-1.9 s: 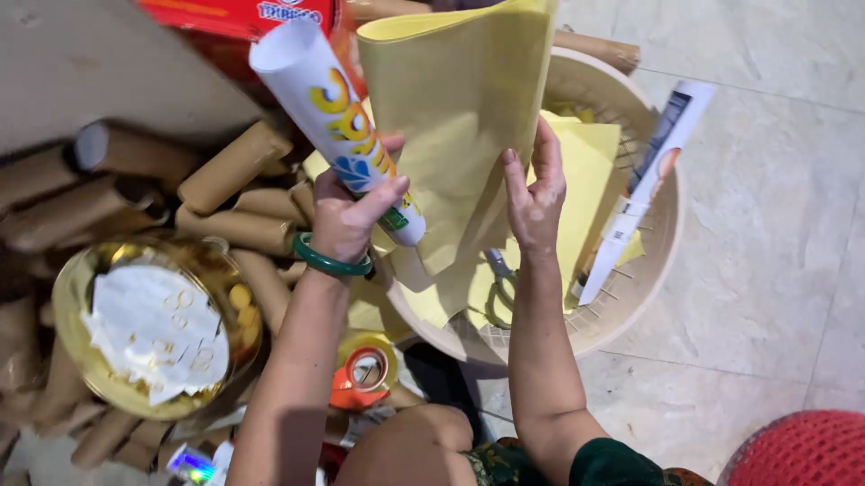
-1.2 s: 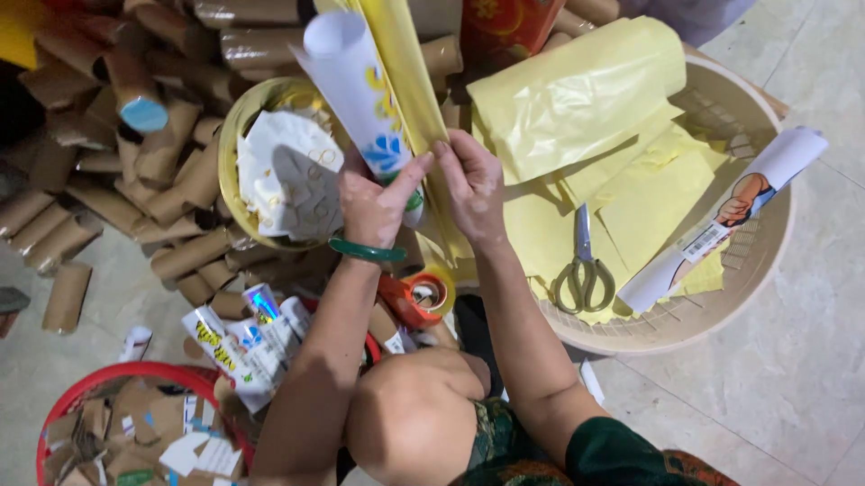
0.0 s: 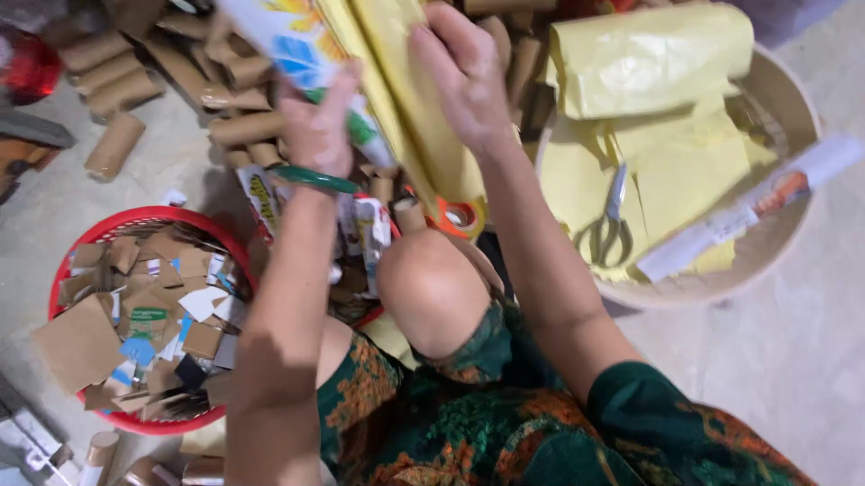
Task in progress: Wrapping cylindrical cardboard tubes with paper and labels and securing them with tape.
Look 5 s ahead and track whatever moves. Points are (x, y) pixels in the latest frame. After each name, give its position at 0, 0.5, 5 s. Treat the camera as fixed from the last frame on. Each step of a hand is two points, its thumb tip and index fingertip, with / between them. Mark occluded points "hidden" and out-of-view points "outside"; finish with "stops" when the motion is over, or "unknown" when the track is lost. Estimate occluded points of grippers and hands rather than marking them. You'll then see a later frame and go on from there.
rolled white printed label: (304, 61) (253, 98) (250, 177)
large yellow paper sheet: (412, 101) (355, 139) hidden
left hand: (343, 73)/(317, 47) (296, 107)/(257, 98) (220, 128)/(219, 132)
right hand: (408, 34)/(411, 44) (330, 79)/(328, 68) unknown

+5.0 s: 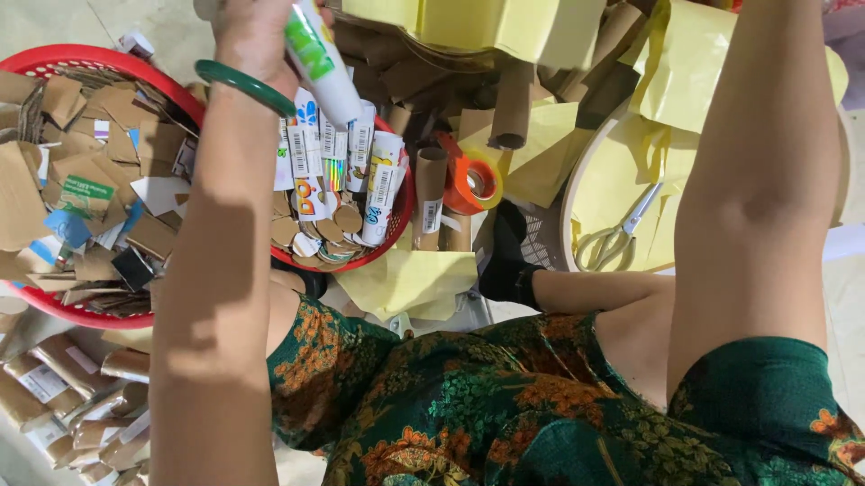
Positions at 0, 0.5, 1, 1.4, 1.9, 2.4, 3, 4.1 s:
rolled white printed label: (314, 54) (422, 34) (589, 69) (720, 166) (628, 252) (594, 259) (686, 200) outside
metal scissors: (620, 234) (620, 234) (620, 234) hidden hidden hidden (700, 266) (411, 12)
left hand: outside outside (620, 27)/(612, 23) (711, 211)/(739, 154) (617, 288)/(622, 263) (600, 283)/(588, 256) (680, 246)/(685, 224) outside

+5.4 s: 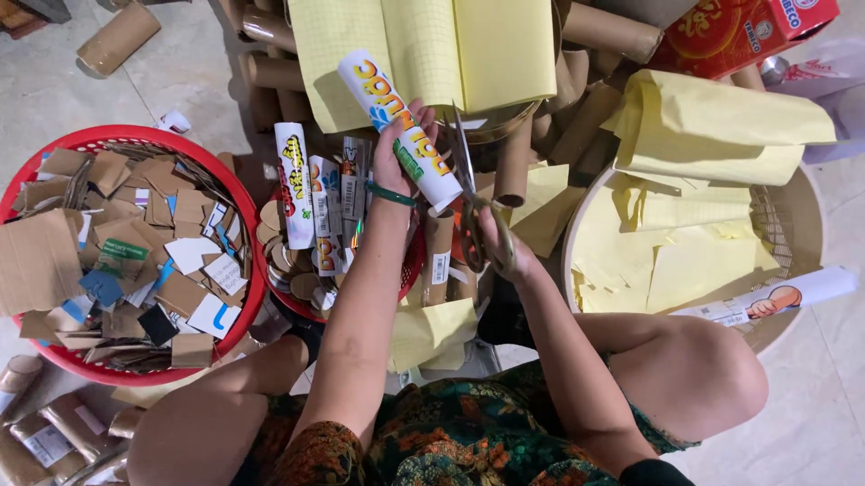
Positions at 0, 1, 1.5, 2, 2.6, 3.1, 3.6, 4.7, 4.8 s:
rolled white printed label: (399, 131) (390, 135) (385, 160) (382, 185) (380, 205) (376, 219) (367, 228) (360, 259) (334, 268)
large yellow paper sheet: (439, 54) (417, 61) (413, 63) (398, 71) (412, 67) (423, 52) (448, 39) stops
smaller yellow paper piece: hidden hidden hidden hidden hidden hidden (296, 133) (372, 135) (348, 139)
metal scissors: (472, 200) (445, 162) (433, 123) (422, 114) (404, 82) (392, 69) (350, 64) (475, 38) (471, 39)
left hand: (399, 119)/(418, 105) (400, 133)/(412, 118) (395, 158)/(407, 141) (394, 183)/(394, 162) (397, 205)/(401, 186) (387, 216)/(393, 198) (378, 224)/(381, 206) (369, 252)/(365, 240) (334, 260)/(330, 247)
right hand: (484, 208)/(460, 226) (459, 170)/(439, 172) (446, 131)/(431, 153) (423, 123)/(421, 119) (403, 87)/(399, 85) (386, 74)/(395, 66) (348, 115)/(374, 58) (462, 61)/(492, 33) (457, 65)/(488, 37)

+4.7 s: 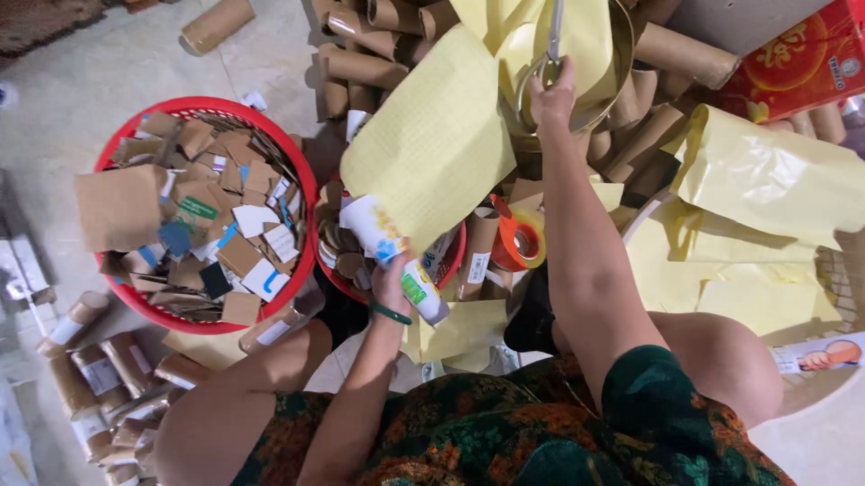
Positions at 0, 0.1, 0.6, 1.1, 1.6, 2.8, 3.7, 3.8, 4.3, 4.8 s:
rolled white printed label: (395, 259) (368, 264) (344, 204) (387, 213) (353, 203) (403, 196) (360, 196) (362, 192) (364, 187) (394, 203)
smaller yellow paper piece: (430, 142) (406, 142) (349, 100) (410, 153) (424, 234) (421, 224) (399, 252) (399, 252) (399, 252) (420, 239)
metal scissors: (551, 61) (547, 62) (495, 134) stops
left hand: (405, 254)/(403, 241) (369, 257)/(367, 242) (362, 205)/(346, 184) (386, 205)/(406, 203) (328, 187)/(368, 178) (405, 221)/(380, 196) (354, 174)/(364, 179) (362, 171)/(367, 173) (362, 172)/(366, 167) (398, 205)/(388, 194)
right hand: (532, 80)/(568, 56) (526, 83)/(563, 60) (408, 105)/(369, 81) (439, 211)/(432, 208) (451, 217)/(444, 210) (423, 277)/(410, 265) (410, 238)/(406, 227) (418, 239)/(408, 228) (419, 249)/(405, 220) (460, 277)/(446, 255)

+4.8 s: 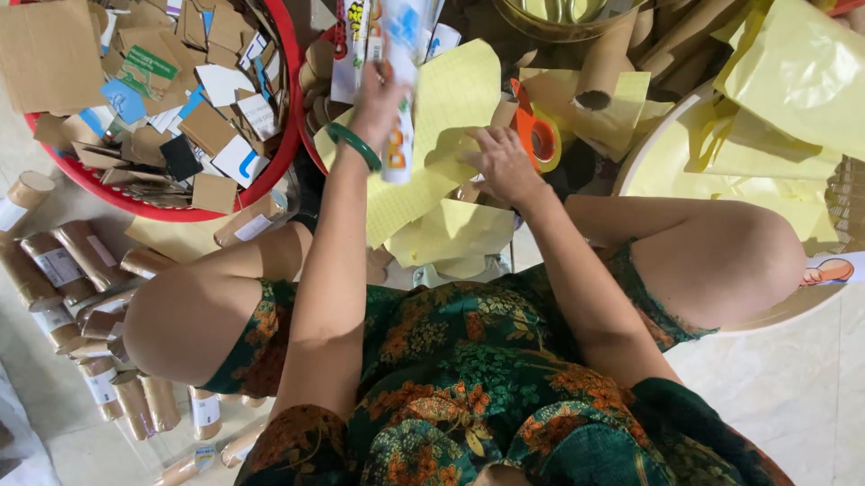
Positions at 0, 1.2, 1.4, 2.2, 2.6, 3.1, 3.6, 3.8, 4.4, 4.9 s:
rolled white printed label: (400, 81) (465, 90) (474, 81) (481, 45) (486, 24) (490, 32) (498, 114) hidden hidden hidden
smaller yellow paper piece: (432, 135) (433, 102) (431, 95) (436, 76) (423, 78) (428, 72) (461, 109) (445, 103) (398, 113) (382, 85)
left hand: (406, 85)/(393, 66) (472, 125)/(454, 104) (483, 120)/(445, 93) (452, 75)/(449, 57) (468, 86)/(468, 32) (476, 92)/(466, 48) (361, 49)/(379, 35) (411, 53)/(435, 38) (365, 31)/(364, 28) (382, 42)/(373, 30)
right hand: (474, 185)/(461, 157) (504, 95)/(472, 94) (502, 86)/(470, 84) (473, 77)/(467, 78) (505, 63)/(457, 66) (500, 65)/(477, 63) (495, 78)/(469, 70) (441, 98)/(452, 73) (409, 160)/(397, 108) (411, 177)/(406, 120)

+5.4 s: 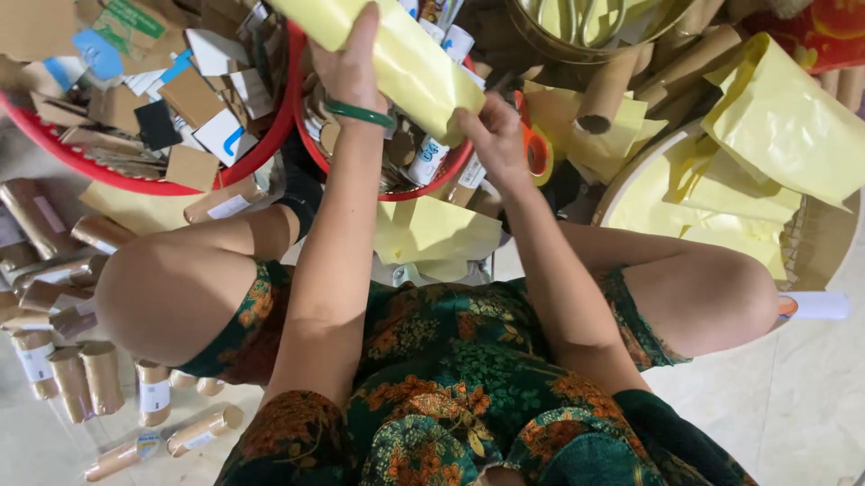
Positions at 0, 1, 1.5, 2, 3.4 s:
smaller yellow paper piece: (392, 57) (396, 103) (396, 78) (396, 71) (416, 78)
left hand: (365, 15)/outside (400, 53)/(390, 26) (349, 6)/(372, 21) outside/(357, 6) outside/(364, 8)
right hand: (458, 116)/(460, 108) (414, 172)/(394, 144) (470, 95)/(429, 62) (430, 131)/(433, 124) (457, 144)/(469, 128)

